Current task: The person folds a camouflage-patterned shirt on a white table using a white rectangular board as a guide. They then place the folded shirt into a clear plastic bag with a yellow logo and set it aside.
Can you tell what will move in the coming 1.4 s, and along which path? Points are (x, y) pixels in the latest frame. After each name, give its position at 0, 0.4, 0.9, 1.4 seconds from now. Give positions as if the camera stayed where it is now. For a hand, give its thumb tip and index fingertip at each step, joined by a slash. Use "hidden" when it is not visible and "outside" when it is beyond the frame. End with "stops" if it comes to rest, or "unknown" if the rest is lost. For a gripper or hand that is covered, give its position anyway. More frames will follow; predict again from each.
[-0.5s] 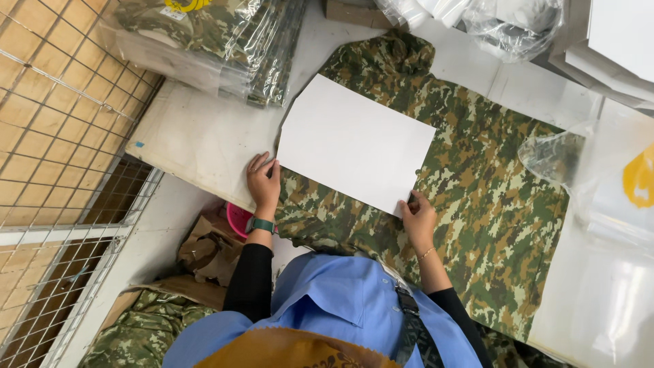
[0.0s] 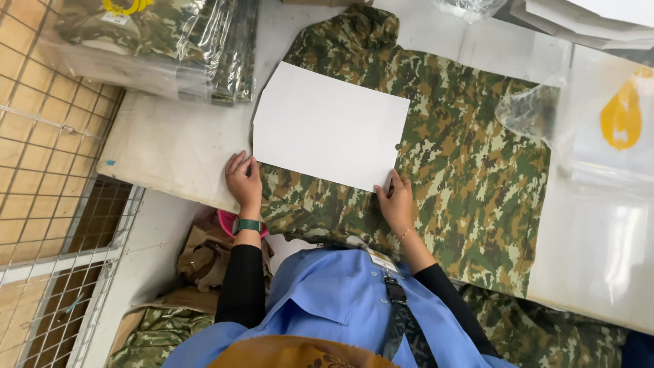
camouflage-patterned shirt: (424, 169) (424, 169) (422, 158) (430, 131)
left hand: (255, 167)/(254, 164) (252, 173)/(248, 166) (307, 245)/(301, 250) (311, 127)/(320, 130)
right hand: (379, 194)/(395, 179) (398, 206)/(407, 190) (515, 283)/(526, 297) (566, 207)/(562, 203)

